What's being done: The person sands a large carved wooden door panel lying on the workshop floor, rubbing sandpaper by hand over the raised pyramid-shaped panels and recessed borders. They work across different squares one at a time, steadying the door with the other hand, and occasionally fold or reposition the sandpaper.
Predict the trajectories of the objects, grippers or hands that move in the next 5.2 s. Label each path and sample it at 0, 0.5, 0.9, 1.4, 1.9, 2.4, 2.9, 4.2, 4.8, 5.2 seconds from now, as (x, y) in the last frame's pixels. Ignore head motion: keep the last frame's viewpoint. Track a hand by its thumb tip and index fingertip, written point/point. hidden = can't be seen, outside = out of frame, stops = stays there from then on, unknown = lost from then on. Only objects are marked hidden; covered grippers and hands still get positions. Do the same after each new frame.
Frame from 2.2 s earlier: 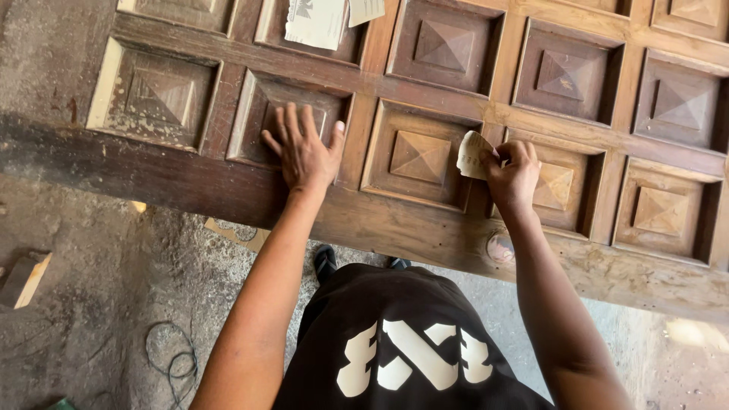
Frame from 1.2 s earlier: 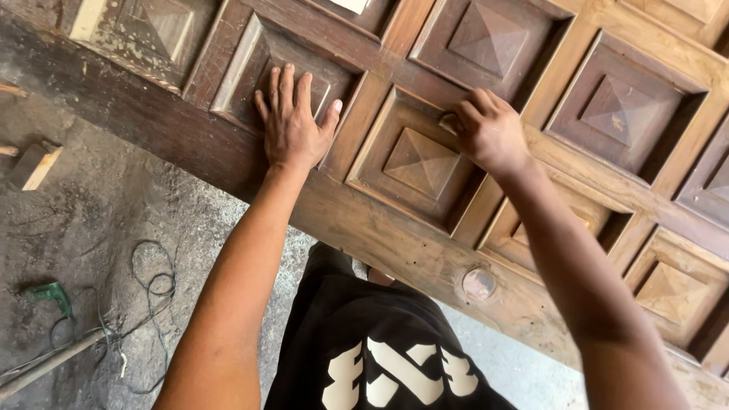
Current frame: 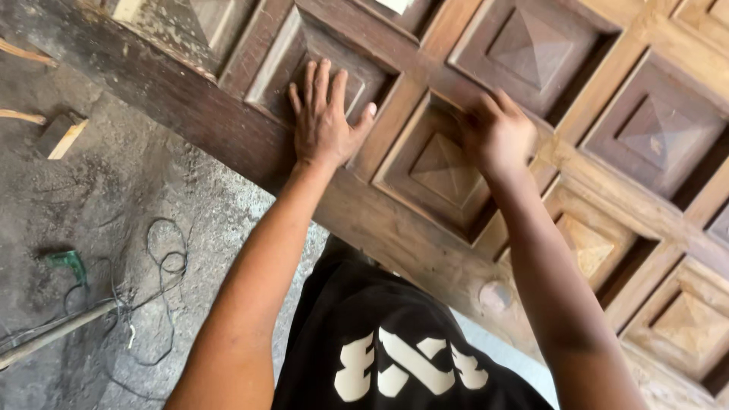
small folded piece of sandpaper: (465, 118) (446, 113) (439, 99) (451, 110) (476, 122) (528, 159) (498, 131) (536, 158) (464, 269) (438, 251)
left hand: (369, 107)/(340, 70) (369, 108)/(340, 71) (373, 104)/(342, 64) (367, 104)/(340, 69) (366, 105)/(339, 67) (368, 105)/(340, 68) (366, 103)/(339, 66) (370, 102)/(342, 67) (463, 279)/(469, 261) (437, 245)/(456, 245)
right hand: (459, 110)/(470, 111) (458, 105)/(467, 107) (452, 97)/(463, 100) (470, 115)/(478, 114) (476, 122)/(483, 116) (508, 138)/(521, 140) (505, 121)/(515, 127) (543, 153)/(553, 158) (493, 261)/(497, 264) (455, 259)/(469, 261)

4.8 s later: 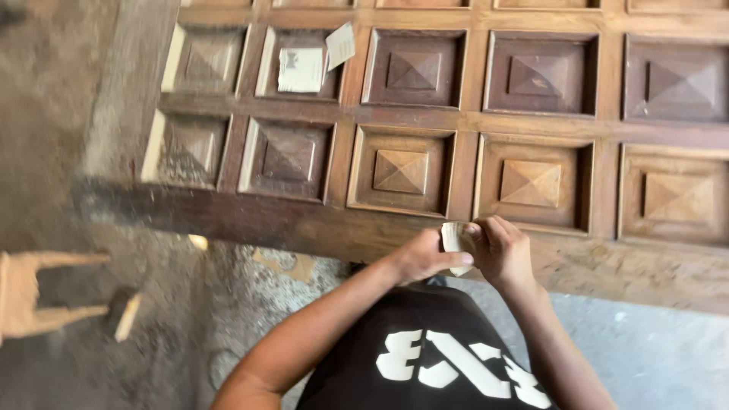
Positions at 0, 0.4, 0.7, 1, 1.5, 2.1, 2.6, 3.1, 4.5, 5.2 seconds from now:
small folded piece of sandpaper: (457, 246) (428, 241) (400, 152) hidden hidden hidden (454, 148) (410, 140) (403, 141) (431, 148)
left hand: (460, 254)/(463, 240) (425, 236)/(440, 229) (400, 150)/(396, 145) (430, 149)/(422, 146) (428, 153)/(420, 152) (435, 147)/(428, 145) (443, 148)/(433, 147) (441, 150)/(431, 143) (433, 144)/(424, 142) (436, 146)/(423, 146)
right hand: (472, 225)/(478, 227) (444, 240)/(456, 237) (556, 221)/(582, 211) (541, 226)/(577, 217) (541, 231)/(574, 226) (546, 226)/(578, 218) (549, 231)/(577, 224) (554, 240)/(579, 231) stops

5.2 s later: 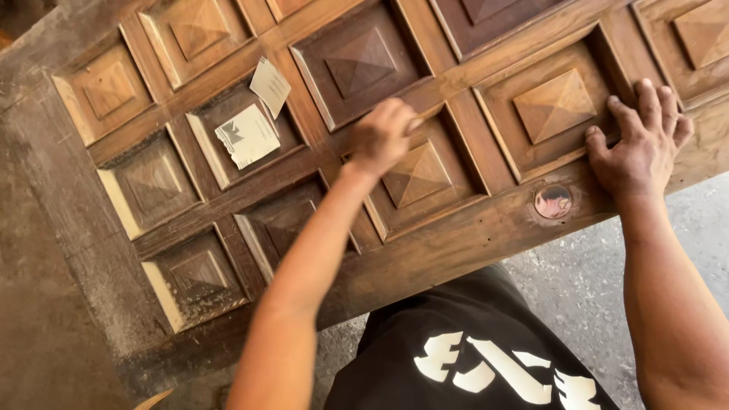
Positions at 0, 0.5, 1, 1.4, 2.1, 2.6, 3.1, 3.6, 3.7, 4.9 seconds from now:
small folded piece of sandpaper: (413, 123) hidden hidden hidden hidden hidden hidden (419, 115) (403, 125) (308, 167)
left hand: (417, 118)/(405, 127) (404, 129)/(397, 133) (421, 119)/(411, 128) (407, 128)/(400, 136) (423, 117)/(415, 116) (423, 116)/(412, 121) (419, 110)/(410, 116) (428, 112)/(418, 115) (430, 112)/(417, 115) (304, 150)/(301, 151)

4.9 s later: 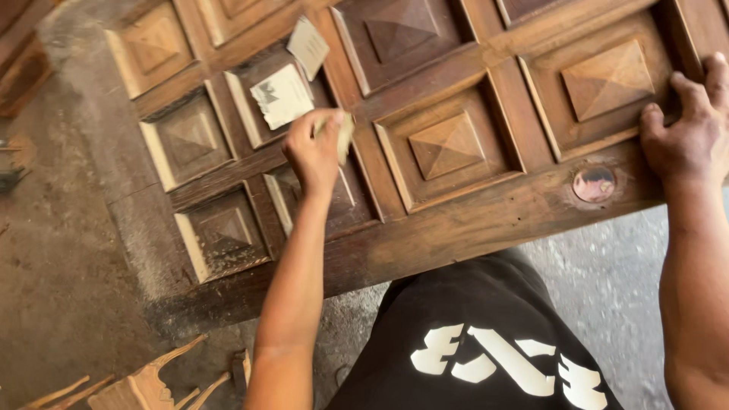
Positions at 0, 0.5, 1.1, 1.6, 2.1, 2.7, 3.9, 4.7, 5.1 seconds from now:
small folded piece of sandpaper: (339, 136) (386, 243) (406, 236) (413, 233) (404, 188) (399, 86) (372, 92) (376, 94) (386, 91)
left hand: (337, 117)/(333, 119) (371, 236)/(371, 226) (400, 243)/(396, 228) (407, 228)/(397, 198) (402, 203)/(388, 166) (351, 165)/(308, 167) stops
right hand: (653, 112)/(675, 86) (647, 82)/(667, 55) (435, 279)/(413, 249) (422, 244)/(398, 212) (421, 193)/(397, 175) (425, 96)/(392, 91) (406, 109)/(403, 105) (405, 105)/(375, 106) (412, 114)/(387, 107)

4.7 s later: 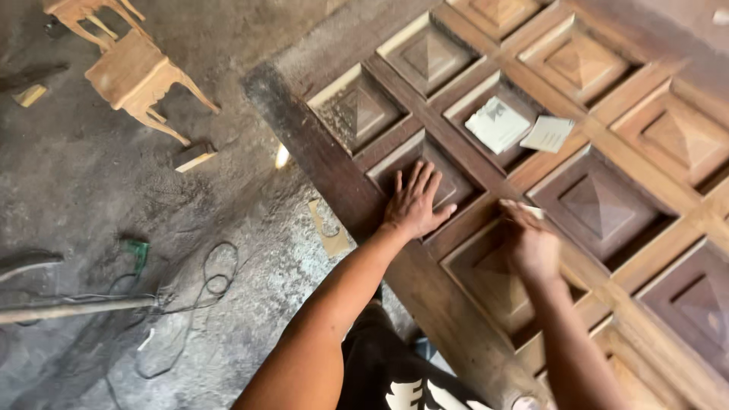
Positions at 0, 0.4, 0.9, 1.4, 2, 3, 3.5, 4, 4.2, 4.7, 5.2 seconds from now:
small folded piece of sandpaper: (527, 211) (531, 219) (620, 307) (622, 321) (509, 195) (565, 248) (576, 267) (631, 299) (591, 278) (584, 267) (595, 277)
right hand: (526, 239)/(516, 213) (518, 247)/(517, 224) (571, 293)/(568, 263) (613, 313)/(611, 295) (512, 234)/(513, 213) (537, 233)/(535, 222) (565, 255)/(569, 250) (627, 300)/(635, 286) (591, 279)/(599, 278) (567, 255)/(577, 254) (587, 275)/(603, 281)

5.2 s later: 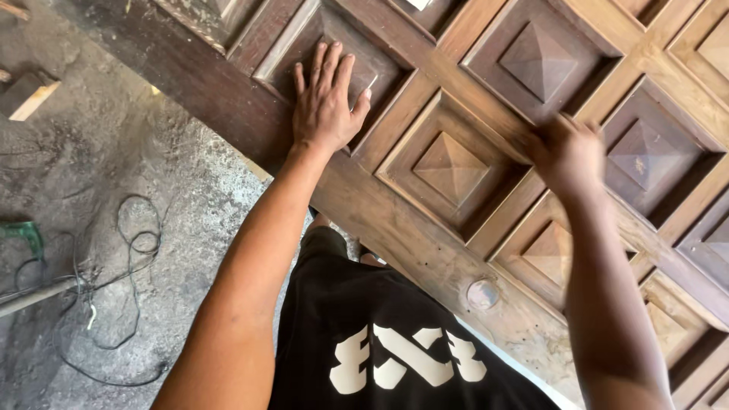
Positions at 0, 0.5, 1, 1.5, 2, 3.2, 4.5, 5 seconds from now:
small folded piece of sandpaper: (531, 139) (507, 267) (471, 259) (363, 218) (289, 158) (264, 133) hidden hidden
left hand: (365, 91)/(346, 54) (349, 93)/(334, 59) (382, 203)/(387, 175) (313, 183)/(332, 145) (271, 165)/(285, 178) (291, 168)/(301, 168) (332, 191)/(347, 186) (311, 186)/(322, 174)
right hand: (523, 139)/(538, 142) (506, 271)/(515, 275) (467, 260)/(479, 264) (369, 225)/(375, 221) (381, 230)/(392, 232) (437, 184)/(454, 184) (441, 187)/(456, 185) (439, 191)/(455, 189)

